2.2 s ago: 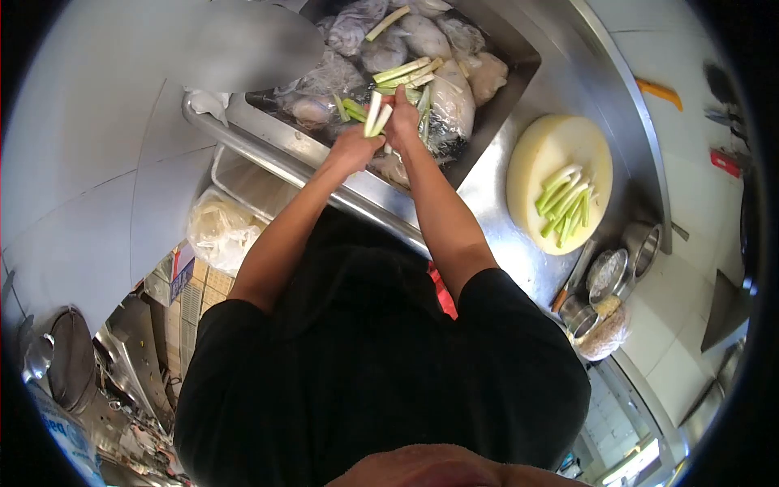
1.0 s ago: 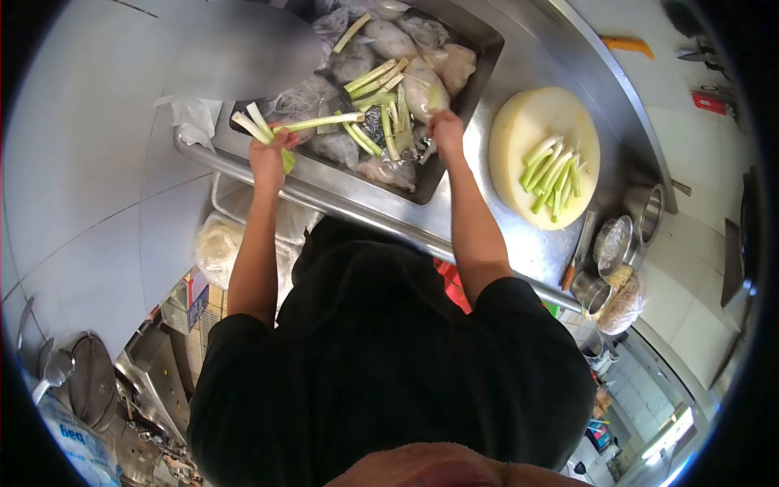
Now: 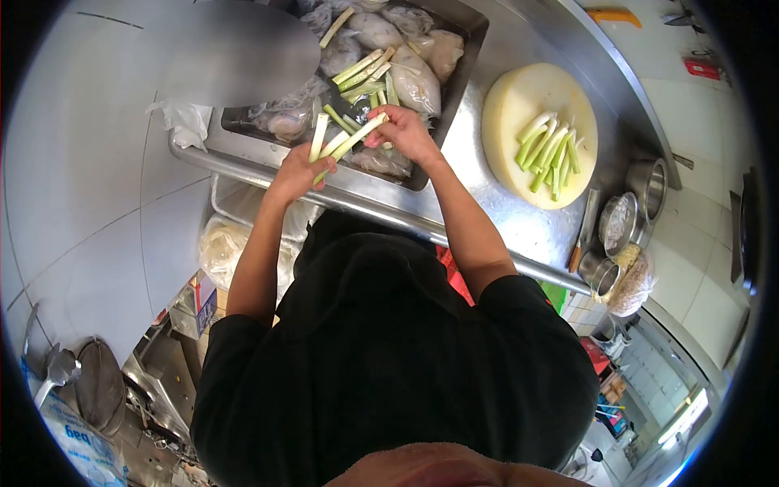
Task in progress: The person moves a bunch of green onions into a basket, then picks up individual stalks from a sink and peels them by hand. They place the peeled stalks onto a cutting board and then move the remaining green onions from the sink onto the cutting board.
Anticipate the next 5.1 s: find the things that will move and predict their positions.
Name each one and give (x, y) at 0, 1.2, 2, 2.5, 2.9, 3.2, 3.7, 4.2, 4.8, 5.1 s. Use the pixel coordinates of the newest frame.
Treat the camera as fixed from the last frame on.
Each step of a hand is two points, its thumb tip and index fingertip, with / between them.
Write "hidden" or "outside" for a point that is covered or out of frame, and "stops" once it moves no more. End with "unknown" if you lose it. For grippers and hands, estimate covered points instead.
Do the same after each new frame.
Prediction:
bunch of green onions: (323, 144) (316, 157) (319, 158) (306, 146) (305, 146) (308, 143) (315, 137) (356, 138) (549, 135) (527, 117)
long green onion stalk: (353, 139) (345, 158) (347, 157) (337, 159) (341, 154) (341, 156) (341, 136) (384, 136) hidden hidden
left hand: (332, 160)/(331, 155) (325, 163)/(330, 165) (329, 163)/(336, 166) (323, 162)/(322, 160) (321, 159)/(324, 159) (327, 167)/(324, 160) (315, 163)/(312, 140) (343, 158)/(347, 141) (550, 144)/(543, 118) (456, 105)/(457, 90)
right hand: (379, 128)/(367, 119) (384, 127)/(368, 121) (380, 129)/(368, 120) (381, 140)/(368, 132) (382, 130)/(370, 129) (377, 132)/(370, 135) (390, 124)/(390, 112) (397, 133)/(392, 143) (422, 188)/(422, 167) (411, 166)/(412, 161)

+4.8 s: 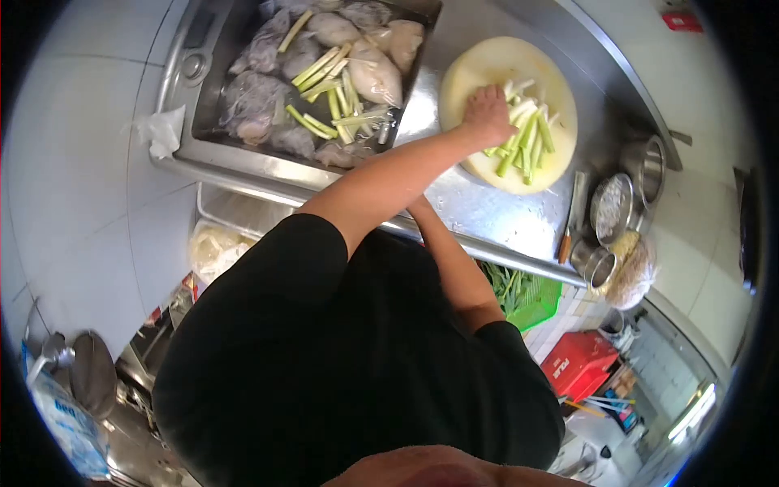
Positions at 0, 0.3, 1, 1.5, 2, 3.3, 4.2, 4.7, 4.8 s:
bunch of green onions: (511, 112) (483, 95) stops
green onion stalk: hidden hidden (320, 100) (308, 97) (334, 121) (300, 132) (301, 129) (276, 43) (276, 47)
left hand: (511, 121)/(501, 94) (396, 91)/(396, 75) (309, 121)/(308, 122) (301, 109)/(303, 107) (250, 92)/(247, 86) (302, 134)/(308, 127) (284, 140)/(290, 129) (278, 48)/(277, 48) (288, 35)/(285, 33)
right hand: (372, 179)/(374, 158) (362, 158)/(366, 153) (314, 78)/(309, 91) (304, 103)/(306, 112) (341, 133)/(339, 138) (303, 123)/(306, 117) (317, 121)/(316, 121) (324, 146)/(341, 131) (323, 149)/(337, 124)

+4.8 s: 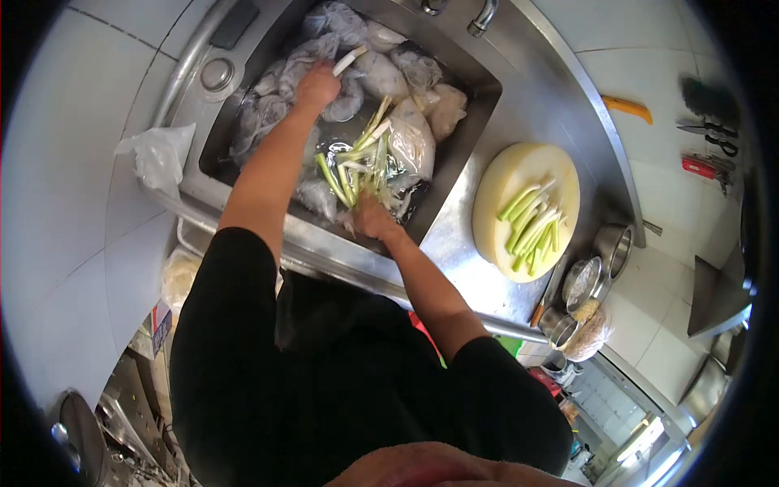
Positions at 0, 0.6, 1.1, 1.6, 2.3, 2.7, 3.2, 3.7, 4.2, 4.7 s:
green onion stalk: (325, 83) (336, 136) (326, 162) (242, 185) (339, 148) (437, 220) (552, 229) hidden hidden hidden
pale green onion stalk: (347, 61) (354, 147) (337, 157) (253, 173) (371, 152) (468, 226) hidden hidden hidden hidden
curved green onion stalk: hidden hidden hidden (326, 163) (360, 183) (496, 209) (556, 231) hidden hidden hidden
slender green onion stalk: hidden hidden hidden hidden hidden hidden (413, 173) (361, 129) (350, 182) (349, 183)
left hand: (338, 70)/(332, 65) (342, 157)/(339, 146) (343, 176)/(339, 175) (265, 186)/(267, 184) (365, 167)/(355, 173) (458, 227)/(452, 225) (542, 241)/(547, 225) (347, 157)/(340, 149) (342, 180)/(343, 169) (350, 180)/(348, 154)
right hand: (346, 211)/(363, 185) (360, 153)/(362, 139) (372, 157)/(366, 163) (321, 173)/(334, 164) (365, 203)/(364, 193) (477, 228)/(466, 209) (542, 240)/(556, 234) (543, 228)/(546, 220) (361, 181)/(356, 169) (357, 181)/(353, 175)

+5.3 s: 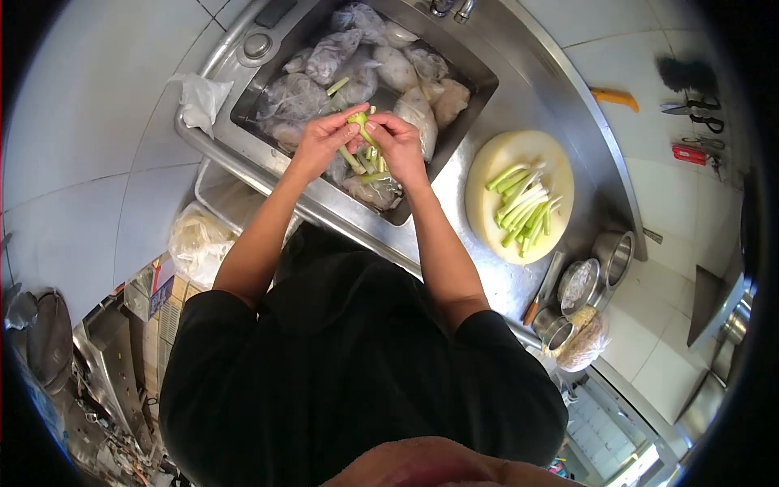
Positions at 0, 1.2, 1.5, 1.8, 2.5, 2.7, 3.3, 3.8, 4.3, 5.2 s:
slender green onion stalk: (360, 123) (367, 84) (368, 96) (384, 128) (351, 133) (365, 144) (362, 161) (343, 158) (357, 167) (340, 167)
left hand: (360, 128)/(366, 107) (362, 145)/(357, 118) (354, 135)/(361, 117) (357, 148)/(365, 133) (339, 145)/(347, 133) (347, 154)/(356, 141) (337, 162)/(350, 149) (326, 160)/(332, 152) (333, 163)/(339, 160) (328, 162)/(334, 159)
right hand: (368, 125)/(364, 123) (367, 130)/(364, 131) (362, 142)/(360, 143) (402, 140)/(392, 140) (427, 126)/(417, 126) (380, 133)/(394, 109) (385, 145)/(380, 151) (360, 158)/(359, 153) (380, 162)/(376, 164) (351, 169)/(347, 166)

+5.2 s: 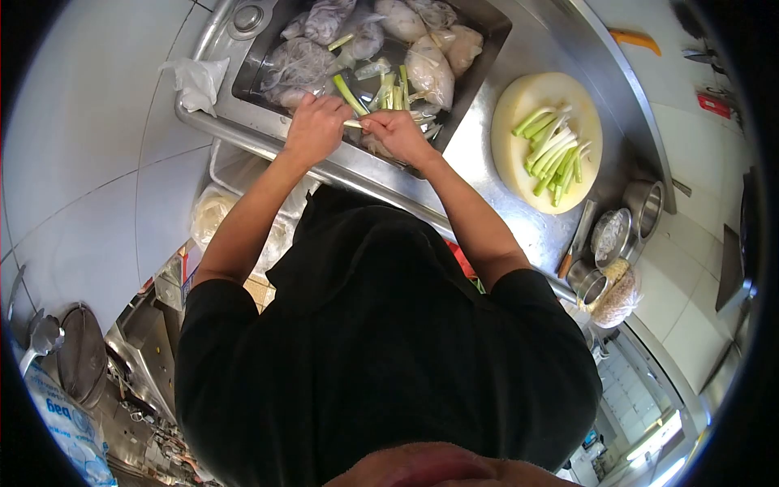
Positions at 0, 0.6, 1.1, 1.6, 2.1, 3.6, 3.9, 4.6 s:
slender green onion stalk: (353, 123) (378, 130) (373, 112) (368, 114) (342, 110) (297, 81) (319, 65) (374, 57)
thick green onion stalk: (349, 95) (349, 95) (349, 95) (349, 95) (349, 95) (341, 95) (354, 78) (391, 99)
left hand: (340, 120)/(346, 116) (348, 146)/(363, 128) (344, 131)/(352, 113) (345, 135)/(351, 116) (324, 129)/(328, 110) (307, 103)/(304, 105) (336, 77)/(338, 67) (389, 81)/(387, 80)
right hand: (366, 124)/(362, 122) (407, 101)/(397, 103) (409, 93)/(406, 105) (393, 106)/(383, 98) (370, 99)/(361, 94) (341, 108)/(347, 103) (358, 90)/(355, 99) (389, 91)/(388, 108)

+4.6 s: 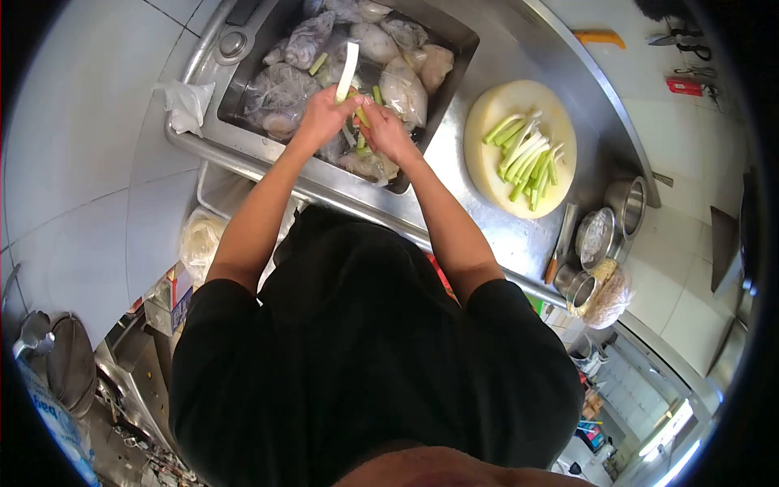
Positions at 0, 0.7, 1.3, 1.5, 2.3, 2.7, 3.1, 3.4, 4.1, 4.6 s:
slender green onion stalk: (346, 77) (278, 88) (284, 99) (303, 94) (311, 93) (320, 93) (336, 109) (327, 116) (329, 107) (320, 124)
thick green onion stalk: (362, 114) (348, 94) (350, 101) (349, 112) (331, 103) (360, 118) (371, 116) (372, 116) (359, 85) (354, 95)
left hand: (359, 98)/(358, 98) (296, 84)/(305, 89) (304, 96)/(319, 89) (328, 109)/(338, 100) (343, 108)/(345, 108) (343, 113)/(345, 107) (350, 131)/(350, 123) (341, 138)/(342, 130) (352, 130)/(350, 105) (345, 130)/(345, 109)
right hand: (360, 108)/(360, 125) (388, 94)/(384, 88) (387, 111)/(391, 105) (354, 123)/(356, 106) (347, 100)/(345, 96) (378, 83)/(372, 85) (421, 71)/(415, 71) (453, 63)/(450, 61) (354, 105)/(347, 114) (384, 95)/(370, 104)

